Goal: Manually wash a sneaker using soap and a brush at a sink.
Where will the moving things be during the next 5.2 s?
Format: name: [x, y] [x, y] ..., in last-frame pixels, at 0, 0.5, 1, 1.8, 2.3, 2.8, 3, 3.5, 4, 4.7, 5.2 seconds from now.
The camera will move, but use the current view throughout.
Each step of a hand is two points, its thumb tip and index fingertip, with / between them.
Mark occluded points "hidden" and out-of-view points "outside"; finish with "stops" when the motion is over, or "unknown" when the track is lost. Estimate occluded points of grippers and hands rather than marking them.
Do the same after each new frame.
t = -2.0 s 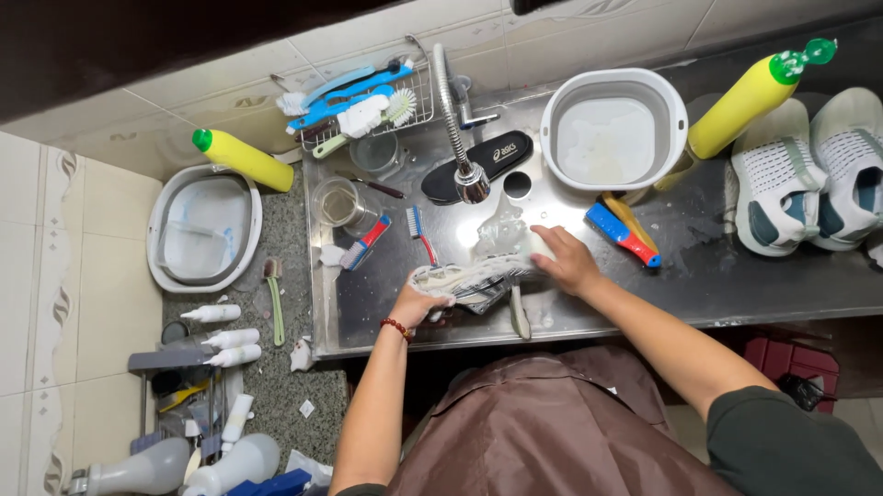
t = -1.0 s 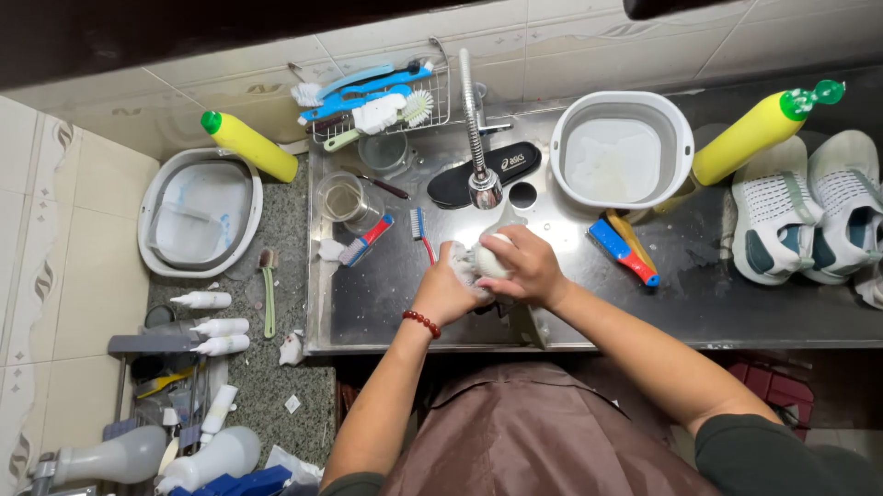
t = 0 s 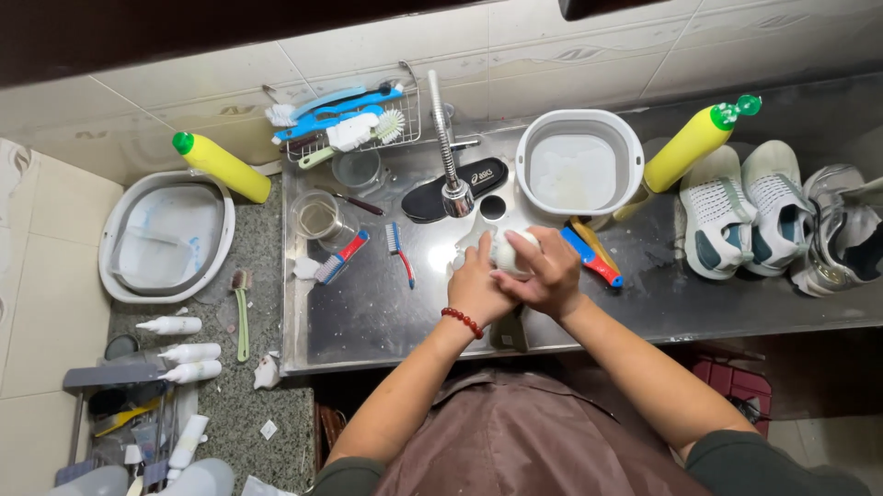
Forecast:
soapy grey and white sneaker: [490, 259] [507, 264] [503, 270] [498, 265] [482, 264] [463, 292] [457, 296] [448, 307] [456, 305] [451, 311] [472, 311]
white oval scrub brush: [513, 252] [544, 265] [525, 269] [525, 262] [514, 261] [491, 284] [491, 289] [474, 296] [492, 288] [484, 293] [518, 264]
left hand: [523, 290]/[486, 234] [531, 290]/[488, 231] [526, 292]/[498, 240] [525, 290]/[486, 234] [498, 295]/[468, 236] [480, 326]/[464, 270] [470, 323]/[458, 274] [468, 329]/[450, 281] [466, 331]/[445, 284] [462, 334]/[440, 294] [459, 344]/[438, 305]
right hand: [501, 280]/[520, 242] [519, 278]/[540, 240] [506, 288]/[521, 249] [507, 273]/[523, 235] [505, 277]/[519, 241] [481, 302]/[480, 265] [476, 309]/[475, 269] [472, 309]/[469, 276] [486, 303]/[489, 272] [483, 294]/[488, 264] [500, 279]/[508, 253]

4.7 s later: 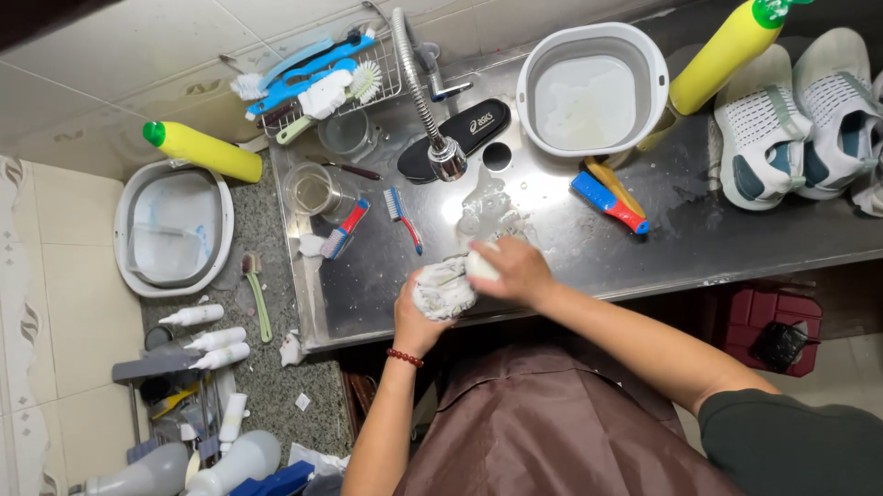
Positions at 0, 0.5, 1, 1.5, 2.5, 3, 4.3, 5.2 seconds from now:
soapy grey and white sneaker: [447, 288] [470, 284] [467, 281] [468, 292] [478, 282] [480, 282] [474, 278] [472, 281]
white oval scrub brush: [481, 265] [518, 228] [513, 235] [501, 240] [520, 253] [527, 243] [520, 245] [507, 262]
left hand: [461, 311]/[434, 270] [459, 319]/[433, 282] [456, 322]/[427, 284] [463, 320]/[440, 285] [463, 324]/[472, 307] [464, 322]/[472, 304] [459, 317]/[469, 306] [458, 308]/[469, 281]
right hand: [481, 266]/[484, 232] [499, 246]/[506, 217] [497, 246]/[501, 218] [496, 244]/[504, 218] [523, 268]/[510, 227] [520, 267]/[500, 232] [510, 240]/[526, 219] [505, 275]/[505, 237]

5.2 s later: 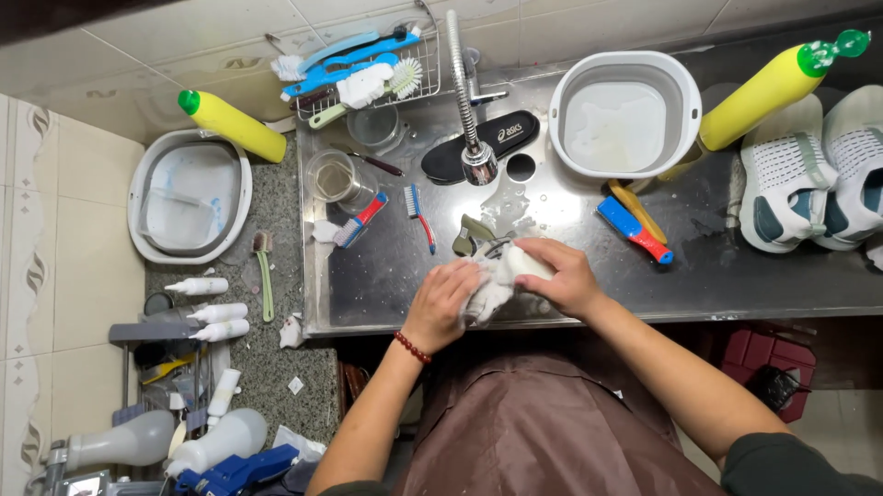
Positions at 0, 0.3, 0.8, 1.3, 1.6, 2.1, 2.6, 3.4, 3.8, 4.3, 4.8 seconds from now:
soapy grey and white sneaker: [490, 280] [508, 275] [532, 250] [499, 238] [498, 237] [487, 237] [482, 236] [489, 242] [491, 241] [553, 264] [558, 266]
white oval scrub brush: [526, 265] [552, 254] [560, 223] [536, 241] [529, 243] [517, 231] [507, 238] [531, 236] [532, 234] [586, 222] [597, 258]
left hand: [472, 305]/[487, 278] [501, 291]/[512, 251] [547, 269]/[538, 230] [525, 250]/[504, 202] [517, 257]/[491, 201] [508, 262]/[474, 201] [496, 261]/[467, 206] [503, 269]/[475, 215] [497, 271]/[469, 209] [583, 270]/[562, 223] [588, 286]/[576, 240]
right hand: [522, 277]/[526, 240] [533, 273]/[541, 231] [534, 244]/[581, 206] [512, 254]/[552, 216] [503, 263]/[534, 221] [500, 247]/[526, 209] [490, 262]/[513, 225] [507, 251]/[528, 216] [517, 246]/[532, 215] [575, 239]/[603, 188] [580, 269]/[609, 222]

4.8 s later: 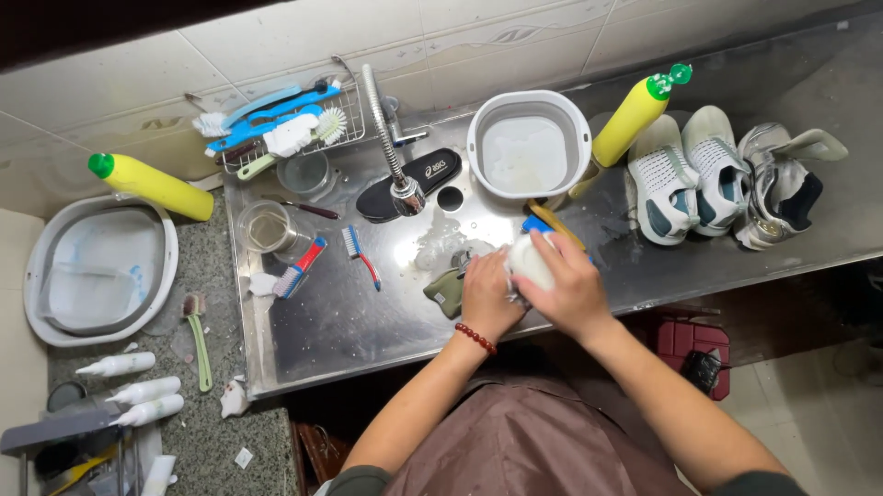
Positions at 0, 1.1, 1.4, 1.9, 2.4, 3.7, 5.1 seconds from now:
soapy grey and white sneaker: [499, 277] [419, 291] [414, 295] [409, 312] [405, 296] [402, 292] [403, 287]
white oval scrub brush: [530, 262] [473, 297] [477, 261] [486, 297] [463, 301] [419, 272] [411, 266]
left hand: [528, 292]/[511, 251] [459, 300]/[441, 288] [469, 295]/[449, 288] [468, 307]/[453, 302] [456, 313]/[435, 310] [454, 317]/[436, 313] [449, 320]/[434, 313]
right hand: [517, 274]/[536, 229] [467, 313]/[472, 270] [469, 276]/[483, 239] [479, 296]/[485, 268] [458, 309]/[462, 276] [424, 290]/[421, 259] [405, 279]/[407, 251]

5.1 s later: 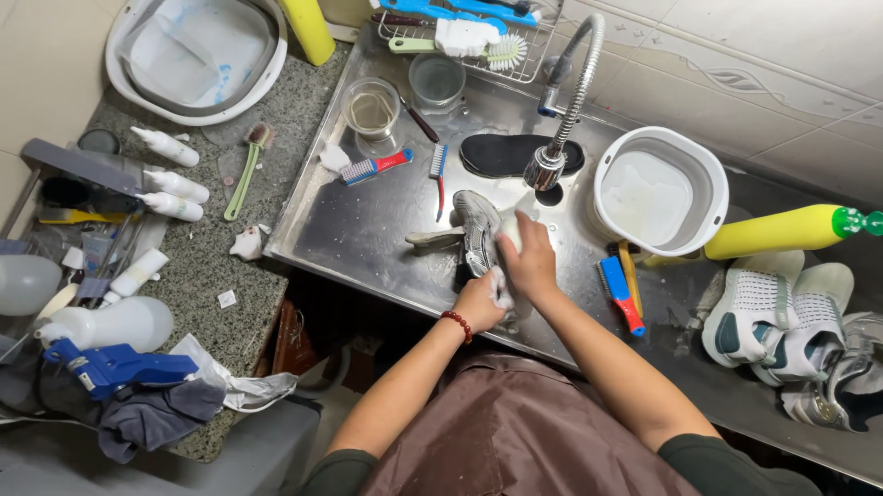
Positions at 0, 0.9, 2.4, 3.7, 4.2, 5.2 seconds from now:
soapy grey and white sneaker: [483, 244] [486, 246] [574, 294] [581, 296] [574, 282] [557, 279]
white oval scrub brush: [510, 231] [504, 212] [625, 275] [615, 251] [632, 264] [619, 256]
left hand: [509, 299]/[498, 285] [511, 306]/[507, 291] [572, 281]/[577, 256] [588, 236]/[582, 224] [559, 230]/[566, 215] [533, 220]/[538, 220]
right hand: [499, 240]/[515, 215] [489, 222]/[503, 192] [600, 279]/[634, 247] [615, 257]/[639, 220] [614, 272]/[630, 240] [599, 253]/[613, 230]

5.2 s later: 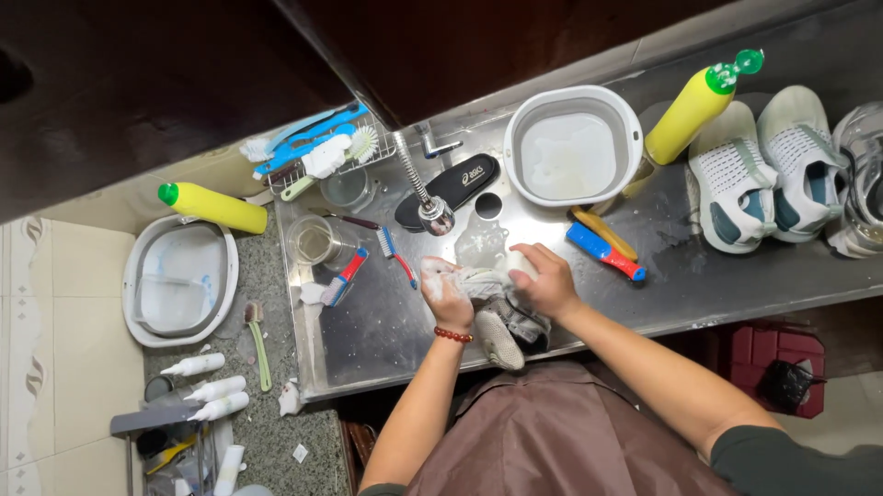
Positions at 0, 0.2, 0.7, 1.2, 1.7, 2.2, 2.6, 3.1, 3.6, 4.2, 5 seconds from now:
soapy grey and white sneaker: [498, 306] [491, 307] [498, 331] [461, 323] [459, 329] [460, 326] [454, 325] [456, 344] [456, 331] [454, 326] [453, 319]
white oval scrub brush: [520, 265] [491, 260] [476, 289] [481, 291] [481, 288] [512, 308] [501, 307] [437, 306] [467, 300] [494, 304] [471, 310]
left hand: [449, 273]/[452, 271] [447, 275]/[448, 272] [445, 290]/[447, 285] [410, 295]/[410, 287] [413, 297]/[405, 294] [418, 290]/[408, 289] [404, 294]/[395, 286] [411, 305]/[410, 289] [409, 306]/[411, 293] [400, 302]/[396, 295] [427, 297]/[443, 286]
right hand: [501, 273]/[504, 247] [489, 277]/[493, 247] [466, 298]/[472, 261] [477, 301]/[484, 275] [479, 300]/[483, 282] [491, 316]/[503, 289] [481, 321]/[490, 290] [439, 317]/[447, 281] [444, 311]/[450, 279] [478, 308]/[482, 281] [462, 308]/[471, 267]

